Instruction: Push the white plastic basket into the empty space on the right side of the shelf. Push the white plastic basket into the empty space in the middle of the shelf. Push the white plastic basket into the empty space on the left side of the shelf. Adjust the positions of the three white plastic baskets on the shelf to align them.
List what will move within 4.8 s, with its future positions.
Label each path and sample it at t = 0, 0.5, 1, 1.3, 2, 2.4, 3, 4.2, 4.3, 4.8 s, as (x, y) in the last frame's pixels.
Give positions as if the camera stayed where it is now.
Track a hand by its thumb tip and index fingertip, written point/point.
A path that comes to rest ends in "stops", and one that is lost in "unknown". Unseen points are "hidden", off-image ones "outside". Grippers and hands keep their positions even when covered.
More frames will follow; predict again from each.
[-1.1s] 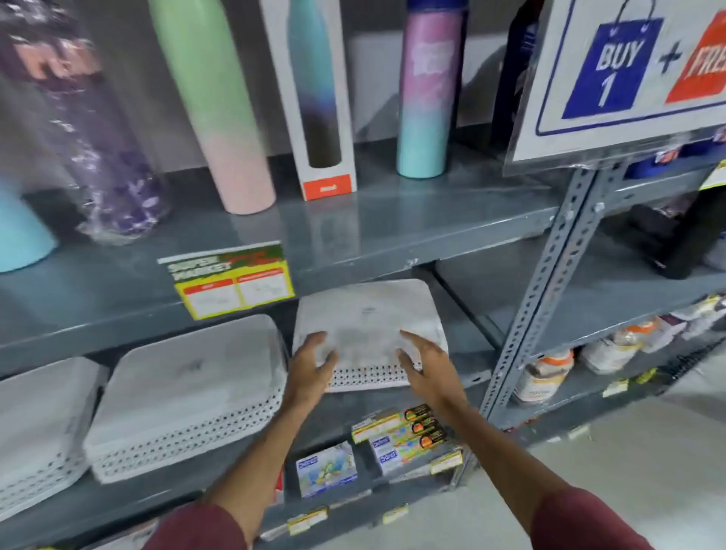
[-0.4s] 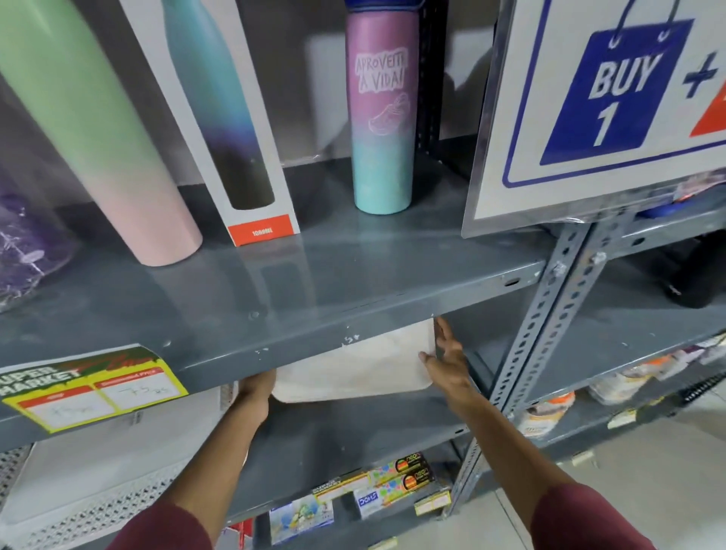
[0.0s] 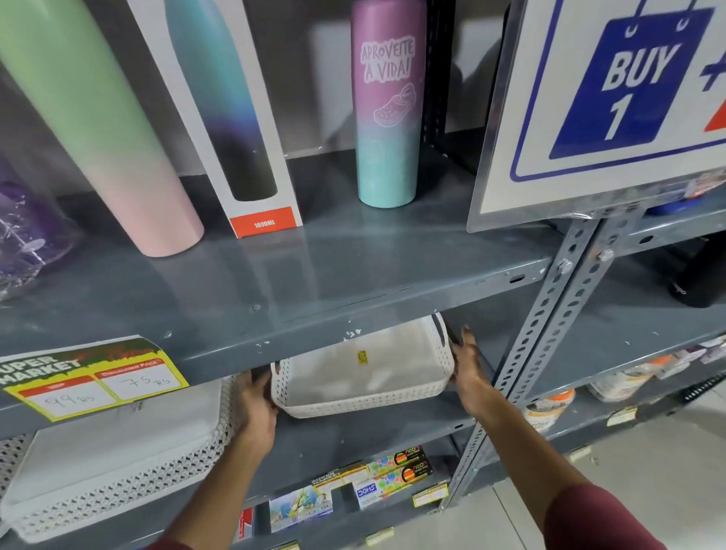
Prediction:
white perforated plastic basket: (362, 367) (391, 362) stops
white perforated plastic basket: (121, 456) (121, 456) (134, 441) (135, 406) (185, 425) (185, 425) (185, 425) (172, 429) (175, 427) (180, 435)
white perforated plastic basket: (9, 465) (9, 465) (9, 465) (9, 465) (9, 465) outside outside outside stops
left hand: (261, 368)/(272, 353) (134, 396)/(149, 393) (36, 463)/(28, 441) (24, 462)/(24, 427) outside outside outside (53, 413)/(55, 419) (53, 416)/(49, 422) (48, 446)/(56, 435)
right hand: (466, 326)/(436, 347) (271, 369)/(276, 367) (213, 399)/(220, 384) (238, 384)/(226, 387) (27, 433)/(36, 417) outside outside (239, 374)/(279, 356) (247, 374)/(280, 352) (258, 386)/(267, 387)

